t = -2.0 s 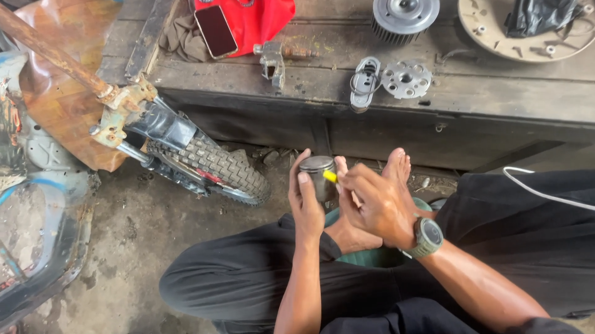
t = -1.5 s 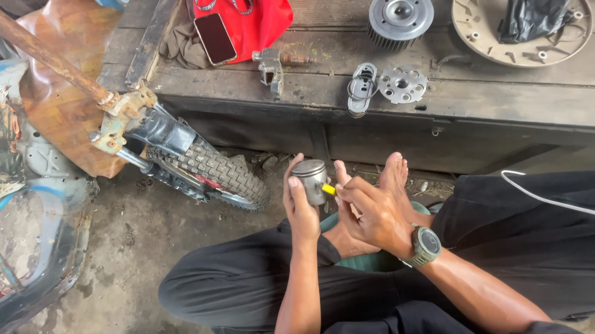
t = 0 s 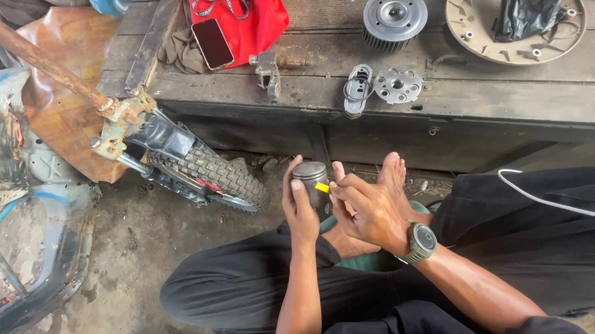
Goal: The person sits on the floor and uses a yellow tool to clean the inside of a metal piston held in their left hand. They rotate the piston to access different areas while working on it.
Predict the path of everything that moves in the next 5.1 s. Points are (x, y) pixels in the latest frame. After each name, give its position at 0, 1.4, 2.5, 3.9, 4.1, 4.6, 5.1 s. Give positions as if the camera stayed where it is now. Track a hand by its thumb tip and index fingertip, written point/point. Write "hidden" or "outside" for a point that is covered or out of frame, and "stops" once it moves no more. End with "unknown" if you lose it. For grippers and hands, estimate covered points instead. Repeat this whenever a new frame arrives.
yellow-handled brush: (324, 188) (368, 162) (362, 180) (372, 173) (362, 185) (373, 174) (364, 181)
left hand: (293, 179)/(297, 155) (282, 178)/(302, 154) (300, 179)/(313, 162) (297, 176)/(313, 166) (300, 173)/(318, 161) stops
right hand: (337, 190)/(332, 188) (363, 163)/(360, 161) (347, 188)/(347, 198) (355, 180)/(352, 186) (346, 193)/(342, 201) (356, 179)/(355, 188) (348, 188)/(348, 196)

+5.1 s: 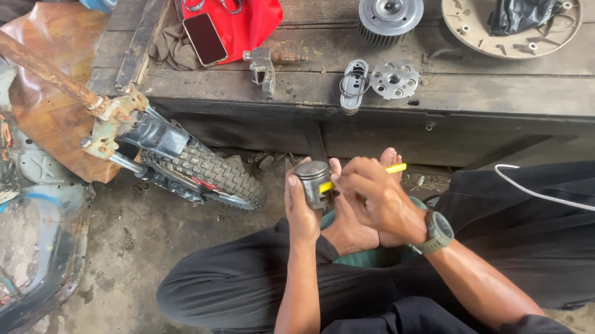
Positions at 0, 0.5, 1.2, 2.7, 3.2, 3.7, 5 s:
yellow-handled brush: (361, 178) (377, 163) (367, 174) (370, 170) (361, 182) stops
left hand: (292, 174)/(313, 154) (279, 181)/(303, 157) (288, 179)/(310, 157) (291, 176)/(309, 159) (299, 173)/(313, 166) (300, 172)/(314, 169) (298, 170)/(319, 160)
right hand: (345, 185)/(345, 194) (361, 166)/(361, 173) (351, 179)/(352, 183) (354, 176)/(356, 186) (341, 191)/(344, 201) stops

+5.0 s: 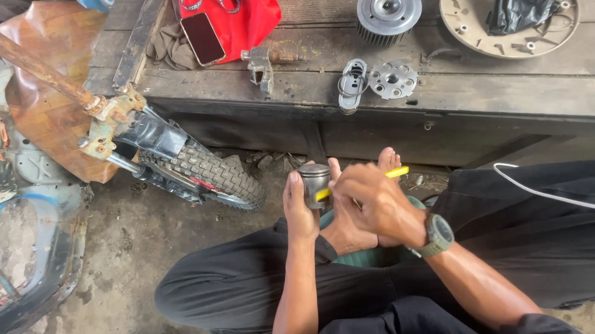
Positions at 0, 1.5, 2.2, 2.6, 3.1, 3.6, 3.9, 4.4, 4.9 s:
left hand: (296, 170)/(317, 160) (296, 174)/(313, 171) (290, 175)/(309, 164) (296, 171)/(317, 159) (297, 177)/(317, 164) (296, 177)/(313, 162) (289, 175)/(311, 158) (278, 176)/(305, 156) (289, 183)/(312, 163)
right hand: (341, 194)/(342, 200) (335, 197)/(334, 204) (348, 188)/(349, 194) (351, 183)/(349, 188) (345, 188)/(343, 192) (343, 189)/(344, 195) (345, 189)/(345, 194) (347, 182)/(346, 184) (341, 186)/(344, 193)

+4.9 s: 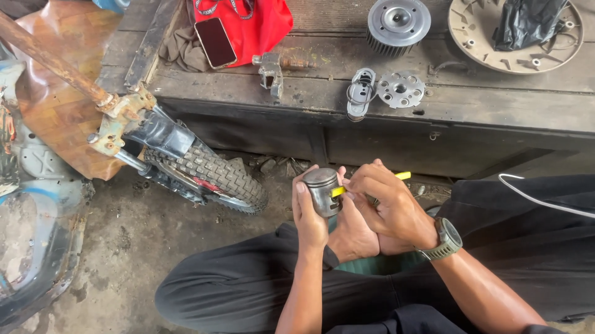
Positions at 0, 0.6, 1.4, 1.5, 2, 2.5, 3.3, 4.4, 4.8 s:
yellow-handled brush: (369, 184) (365, 183) (367, 182) (375, 175) (369, 182) (381, 171) (378, 172) (371, 182) (367, 185)
left hand: (299, 186)/(323, 167) (300, 185)/(316, 168) (299, 179)/(322, 161) (292, 180)/(318, 161) (301, 179)/(326, 160) (288, 182)/(318, 160) (295, 177)/(323, 156) (301, 179)/(324, 157) (307, 180)/(326, 160)
right hand: (351, 191)/(354, 198) (349, 189)/(350, 198) (349, 190)/(351, 198) (359, 183)/(358, 189) (350, 189)/(350, 196) (365, 176)/(362, 169) (360, 181)/(363, 187) (351, 191)/(355, 198) (347, 195)/(350, 200)

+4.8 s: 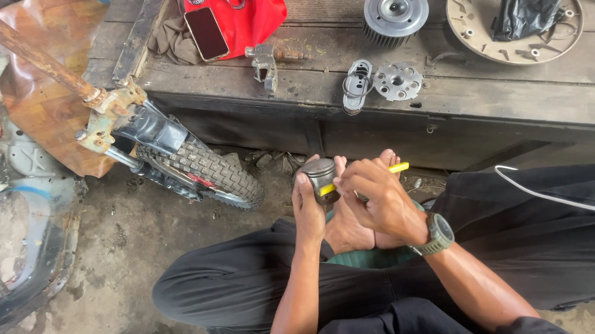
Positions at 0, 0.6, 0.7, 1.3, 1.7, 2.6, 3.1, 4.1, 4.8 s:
yellow-handled brush: (363, 179) (364, 178) (371, 171) (365, 177) (373, 168) (368, 176) (378, 168) (376, 170) (370, 176)
right hand: (343, 189)/(346, 195) (345, 188)/(347, 195) (351, 179)/(353, 188) (347, 186)/(351, 194) (354, 177)/(357, 186) (348, 186)/(353, 193) (358, 175)/(361, 182) (355, 180)/(359, 187) (353, 184)/(356, 192)

